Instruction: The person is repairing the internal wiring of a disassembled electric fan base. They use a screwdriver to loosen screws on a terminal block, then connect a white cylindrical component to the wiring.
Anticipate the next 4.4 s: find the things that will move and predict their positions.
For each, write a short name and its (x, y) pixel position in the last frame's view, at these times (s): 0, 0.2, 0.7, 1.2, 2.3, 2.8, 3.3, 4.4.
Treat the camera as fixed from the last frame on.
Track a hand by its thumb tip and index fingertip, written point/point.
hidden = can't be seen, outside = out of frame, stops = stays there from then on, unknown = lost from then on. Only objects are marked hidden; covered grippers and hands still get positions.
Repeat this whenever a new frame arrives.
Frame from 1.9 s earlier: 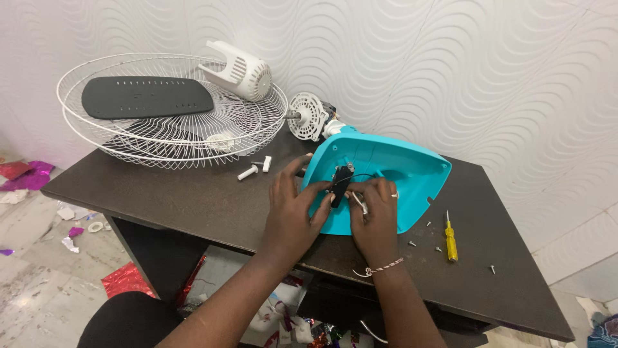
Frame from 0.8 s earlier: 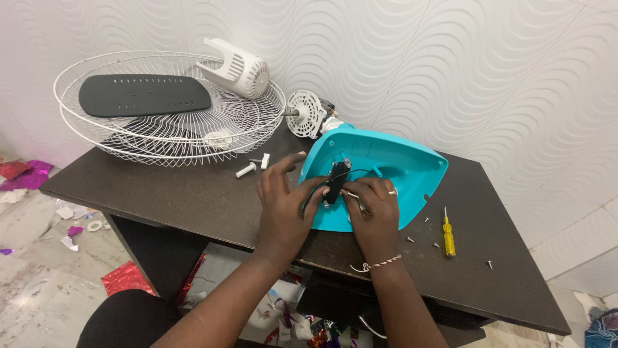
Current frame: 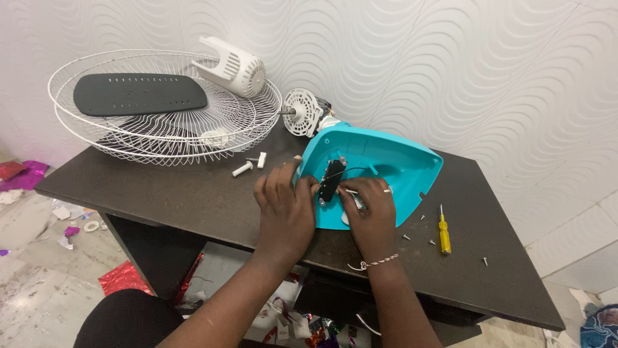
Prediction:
thin black wire: (351, 168) (352, 165) (351, 167) (347, 179) (349, 174) (346, 182) (351, 178) (348, 177)

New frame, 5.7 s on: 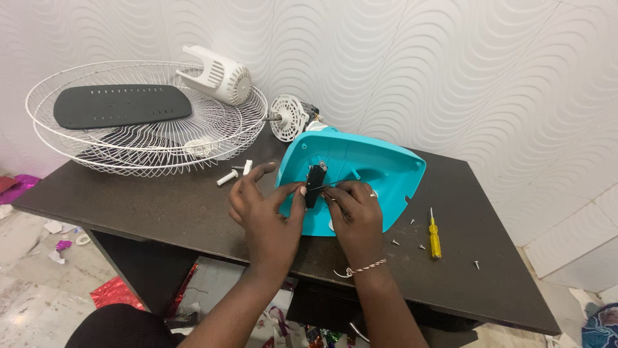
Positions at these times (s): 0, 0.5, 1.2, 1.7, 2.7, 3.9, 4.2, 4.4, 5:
left hand: (303, 196)/(300, 193) (299, 195)/(292, 189) (296, 189)/(290, 185) (296, 188)/(289, 186) (299, 206)/(292, 195) (300, 188)/(296, 184) (302, 184)/(298, 182) (301, 183)/(298, 178) (295, 197)/(294, 188)

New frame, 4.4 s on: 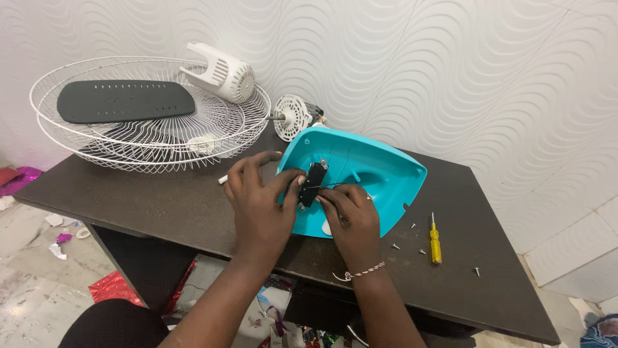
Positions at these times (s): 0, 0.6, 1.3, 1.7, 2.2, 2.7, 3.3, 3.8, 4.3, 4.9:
left hand: (302, 184)/(299, 179) (295, 198)/(295, 189) (299, 198)/(297, 189) (300, 193)/(296, 185) (302, 185)/(300, 180) (296, 195)/(293, 189) (296, 191)/(297, 183) stops

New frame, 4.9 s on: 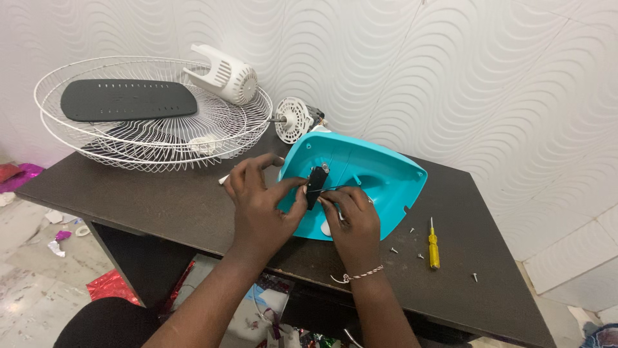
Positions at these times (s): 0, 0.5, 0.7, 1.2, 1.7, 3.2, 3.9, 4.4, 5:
white cylindrical capacitor: (326, 227) (328, 226) (328, 226) (327, 226) (329, 226) (328, 227) (336, 224) (357, 216) (357, 197)
thin black wire: (332, 188) (334, 187) (335, 187) (336, 184) (337, 185) (340, 186) (344, 194) (342, 195) (337, 191)
left hand: (300, 193)/(300, 187) (300, 196)/(302, 186) (304, 196)/(302, 188) (307, 191)/(303, 185) (306, 194)/(304, 189) (318, 203)/(309, 187) stops
right hand: (321, 201)/(324, 195) (325, 198)/(329, 194) (326, 197)/(331, 194) (325, 195)/(332, 191) (327, 195)/(332, 192) (335, 199)/(348, 191) (328, 231)/(364, 215) (348, 224)/(367, 212) (357, 209)/(364, 196)

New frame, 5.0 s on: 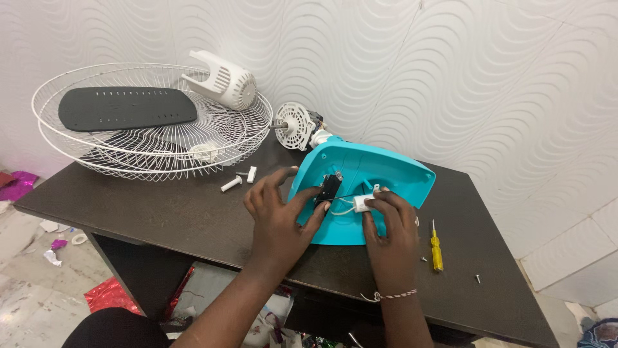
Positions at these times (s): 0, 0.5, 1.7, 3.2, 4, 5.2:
white cylindrical capacitor: (365, 202) (369, 198) (363, 199) (360, 200) hidden (340, 223)
thin black wire: (345, 197) (346, 198) (347, 191) (360, 185) hidden hidden
left hand: (327, 209)/(318, 195) (309, 210)/(310, 196) (335, 205)/(328, 200) (333, 207)/(322, 204) (335, 204)/(326, 202) (320, 200)/(315, 183)
right hand: (364, 214)/(371, 202) (360, 208)/(376, 193) (356, 208)/(370, 194) (348, 211)/(366, 193) (342, 205)/(348, 199) (338, 198)/(344, 193)

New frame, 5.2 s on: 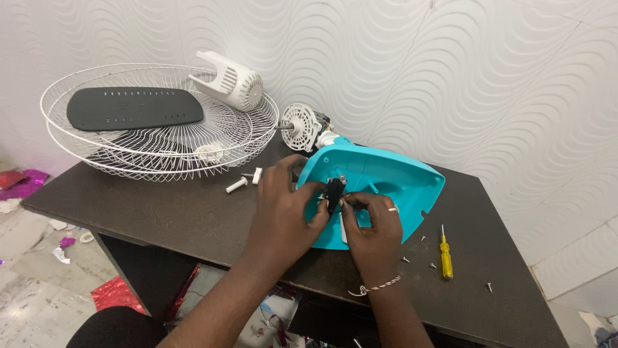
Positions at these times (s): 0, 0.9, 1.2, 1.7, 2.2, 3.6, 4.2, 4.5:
left hand: (324, 206)/(319, 189) (327, 214)/(320, 202) (326, 214)/(317, 203) (329, 215)/(316, 205) (331, 212)/(321, 192) (333, 214)/(322, 195) (334, 213)/(330, 183) (327, 208)/(328, 189)
right hand: (343, 204)/(349, 199) (342, 210)/(354, 202) (340, 210)/(354, 202) (346, 204)/(351, 201) (345, 204)/(351, 198) (348, 206)/(360, 195) (351, 201)/(364, 189) (353, 201)/(366, 189)

